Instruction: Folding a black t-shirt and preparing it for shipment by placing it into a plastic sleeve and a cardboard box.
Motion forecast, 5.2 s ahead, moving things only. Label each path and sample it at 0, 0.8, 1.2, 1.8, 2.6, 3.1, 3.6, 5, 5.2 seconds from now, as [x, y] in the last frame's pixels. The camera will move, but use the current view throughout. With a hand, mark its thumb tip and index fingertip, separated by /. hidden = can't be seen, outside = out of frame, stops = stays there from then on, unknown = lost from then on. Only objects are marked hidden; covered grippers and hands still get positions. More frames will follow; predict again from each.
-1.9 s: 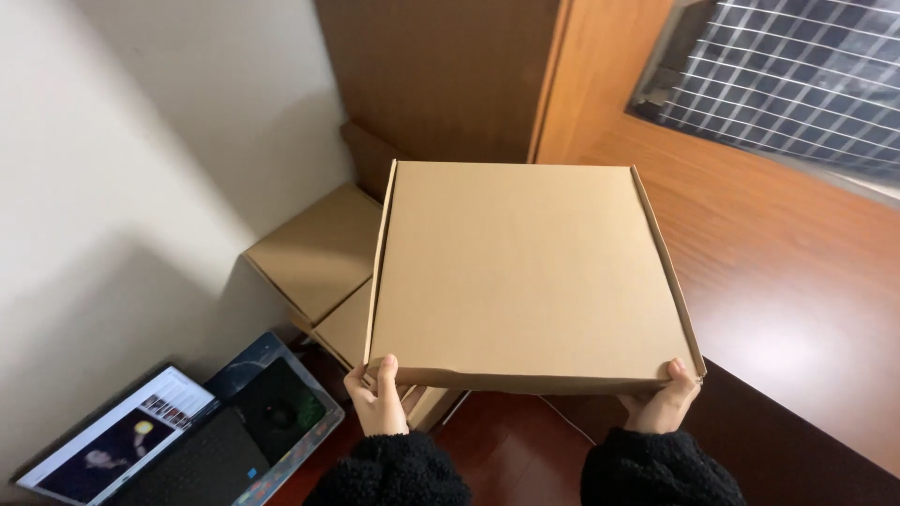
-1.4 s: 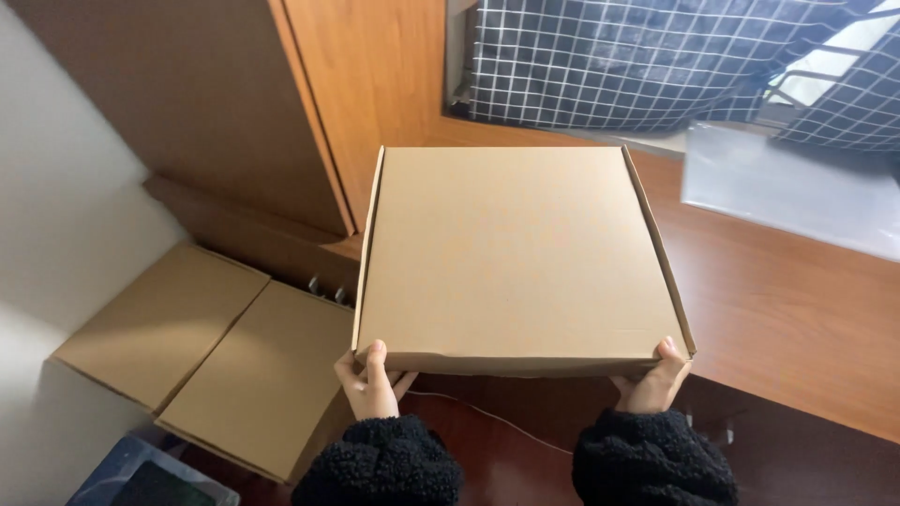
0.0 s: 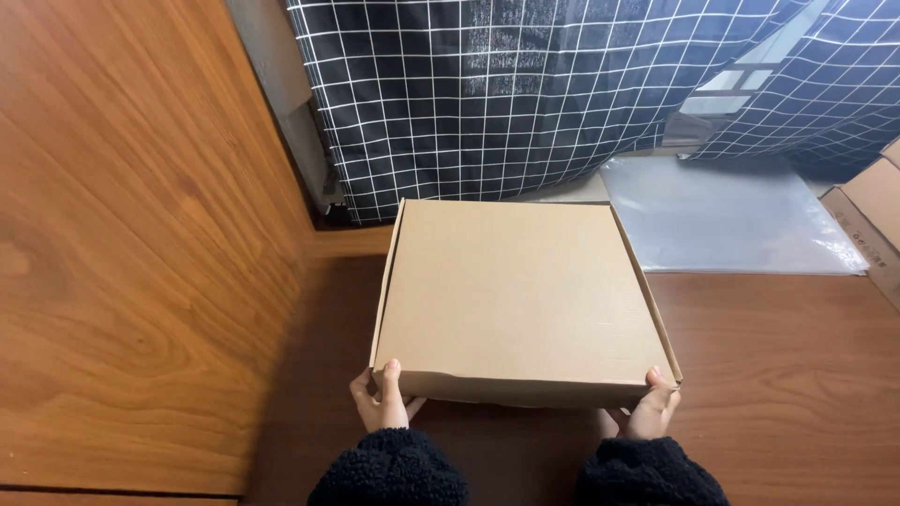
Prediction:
brown cardboard mailer box: [517, 295] [518, 310] [521, 297] [527, 270] [531, 255] [534, 262] [532, 283] [518, 306] [519, 307]
left hand: [392, 362]/[376, 367] [405, 374]/[388, 382] [409, 357]/[384, 350] [419, 330]/[372, 291] [404, 303]/[368, 268] [399, 301]/[372, 276] [400, 330]/[377, 282] [395, 358]/[393, 352] [391, 361]/[380, 314]
right hand: [655, 374]/[656, 369] [650, 374]/[653, 372] [679, 346]/[668, 342] [666, 316]/[683, 277] [668, 291]/[686, 258] [694, 300]/[681, 264] [734, 321]/[711, 296] [706, 359]/[669, 343] [742, 349]/[683, 316]

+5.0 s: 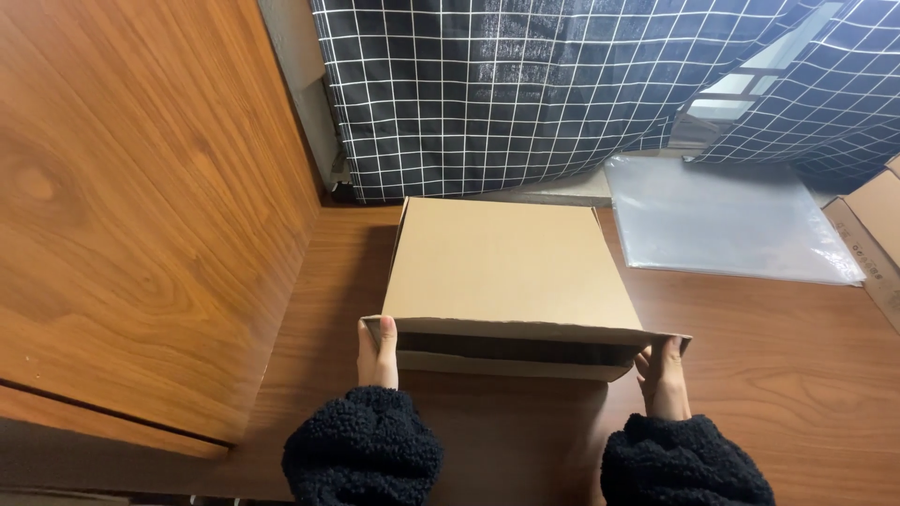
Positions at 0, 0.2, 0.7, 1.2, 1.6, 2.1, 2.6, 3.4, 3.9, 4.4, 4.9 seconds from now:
brown cardboard mailer box: [509, 285] [508, 283] [513, 249] [509, 213] [501, 218] [490, 222] stops
black t-shirt in a clear plastic sleeve: [499, 349] [499, 349] [499, 349] [499, 349] [499, 349] [499, 349] [499, 349] [460, 267] [473, 275] [466, 260] [626, 309]
left hand: [383, 317]/[383, 317] [376, 310]/[371, 274] [332, 246]/[340, 193] [374, 140]/[361, 106] [396, 225]/[382, 212] [390, 198]/[377, 188] [410, 294]/[396, 279] [403, 304]/[398, 299] [403, 294]/[401, 293] [393, 278]/[389, 278] [496, 282]/[492, 281]
right hand: [682, 340]/[651, 329] [713, 328]/[665, 301] [745, 270]/[725, 206] [688, 146]/[688, 116] [599, 215]/[619, 201] [591, 199]/[607, 182] [566, 309]/[561, 278] [551, 308]/[556, 270] [555, 299]/[559, 295] [584, 280]/[587, 278] [716, 318]/[713, 313]

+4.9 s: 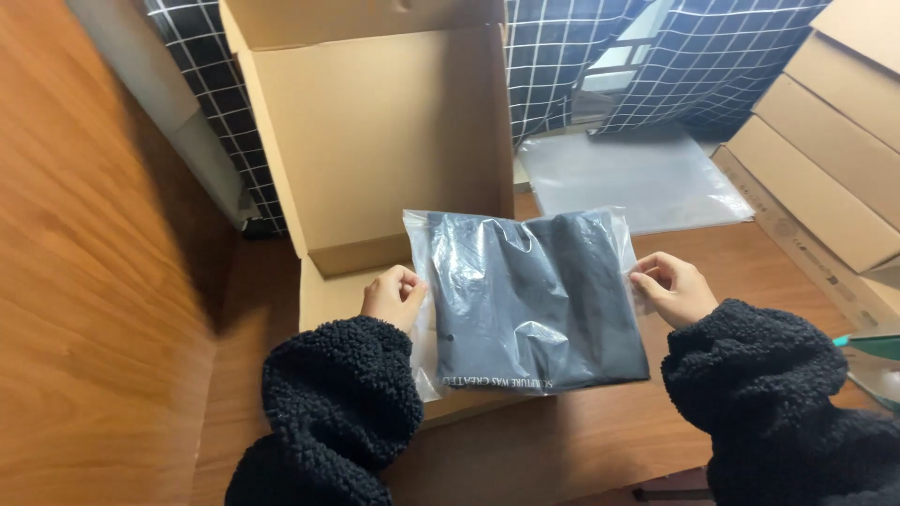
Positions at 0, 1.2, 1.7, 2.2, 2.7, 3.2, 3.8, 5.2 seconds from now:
brown cardboard mailer box: [387, 232] [387, 232] [387, 232] [387, 232] [387, 232] [417, 232] [418, 235] [441, 342]
black t-shirt in a clear plastic sleeve: [532, 301] [684, 327] [699, 313] stops
left hand: [422, 289]/[419, 289] [608, 321]/[602, 321] [643, 276]/[610, 245] [454, 243]/[417, 215] [328, 252]/[283, 234] [347, 251]/[295, 235] [332, 268]/[286, 256] [284, 404]/[258, 348]
right hand: [631, 279]/[629, 275] [766, 302]/[764, 299] [759, 270]/[764, 254] [648, 234]/[648, 212] [524, 218]/[537, 185] [490, 208]/[520, 171] [509, 227]/[538, 195] [611, 313]/[610, 268]

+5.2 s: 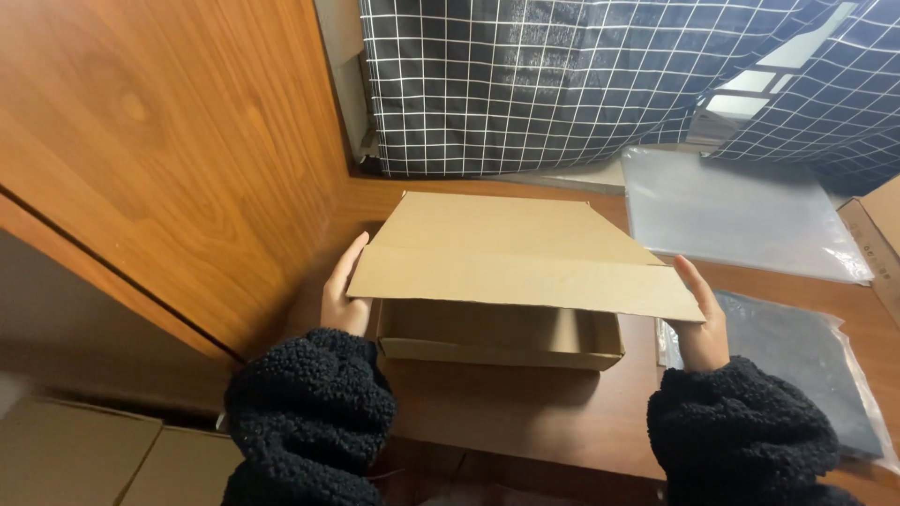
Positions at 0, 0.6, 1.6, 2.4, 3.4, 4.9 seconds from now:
brown cardboard mailer box: [503, 278] [505, 284] [498, 274] [525, 277] [527, 279] [519, 293]
left hand: [369, 280]/[363, 231] [375, 307]/[393, 297] [382, 331]/[397, 324] [352, 262]/[350, 219] [319, 246]/[327, 207] [345, 288]/[337, 254]
right hand: [669, 294]/[681, 255] [661, 328]/[640, 310] [628, 352]/[609, 341] [707, 290]/[714, 248] [758, 290]/[721, 241] [747, 317]/[725, 278]

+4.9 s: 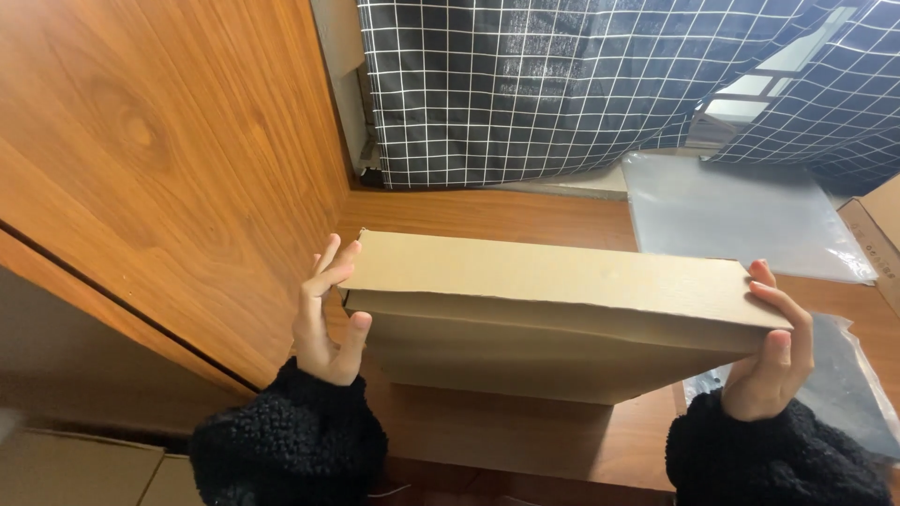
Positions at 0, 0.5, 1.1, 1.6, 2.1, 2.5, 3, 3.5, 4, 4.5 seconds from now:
brown cardboard mailer box: [546, 312] [547, 322] [542, 318] [506, 300] [504, 286] [502, 279] [407, 412] outside outside outside
left hand: [366, 313]/[355, 276] [367, 337]/[353, 320] [382, 351]/[350, 318] [385, 340]/[375, 351] [382, 344]/[377, 349] [329, 395]/[335, 396] outside outside outside outside
right hand: [785, 333]/[755, 290] [783, 371]/[763, 342] [726, 376]/[743, 323] [658, 337]/[644, 348] [631, 354]/[635, 355] [725, 416]/[704, 407] outside outside outside outside

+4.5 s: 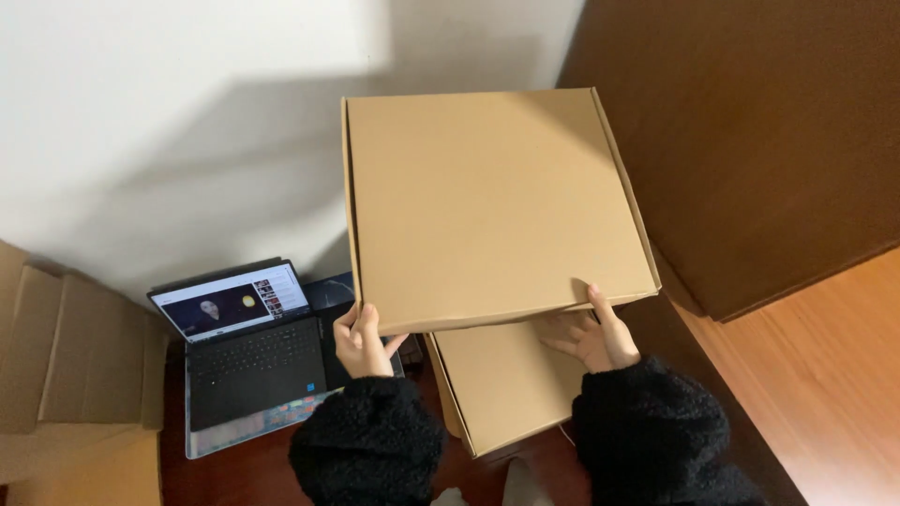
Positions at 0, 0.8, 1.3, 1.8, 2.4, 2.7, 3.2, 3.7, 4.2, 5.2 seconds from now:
left hand: [368, 304]/[360, 310] [407, 279]/[397, 287] [416, 272]/[408, 283] [416, 279]/[406, 280] [412, 288]/[396, 281] [395, 261]/[377, 246] [434, 278]/[423, 258] [452, 287]/[444, 261] [492, 353]/[497, 322] outside
right hand: [590, 280]/[592, 290] [553, 228]/[555, 252] [540, 229]/[553, 254] [522, 243]/[530, 261] [530, 247]/[535, 263] [569, 218]/[558, 222] [684, 239]/[661, 223] [751, 312]/[734, 292] outside outside

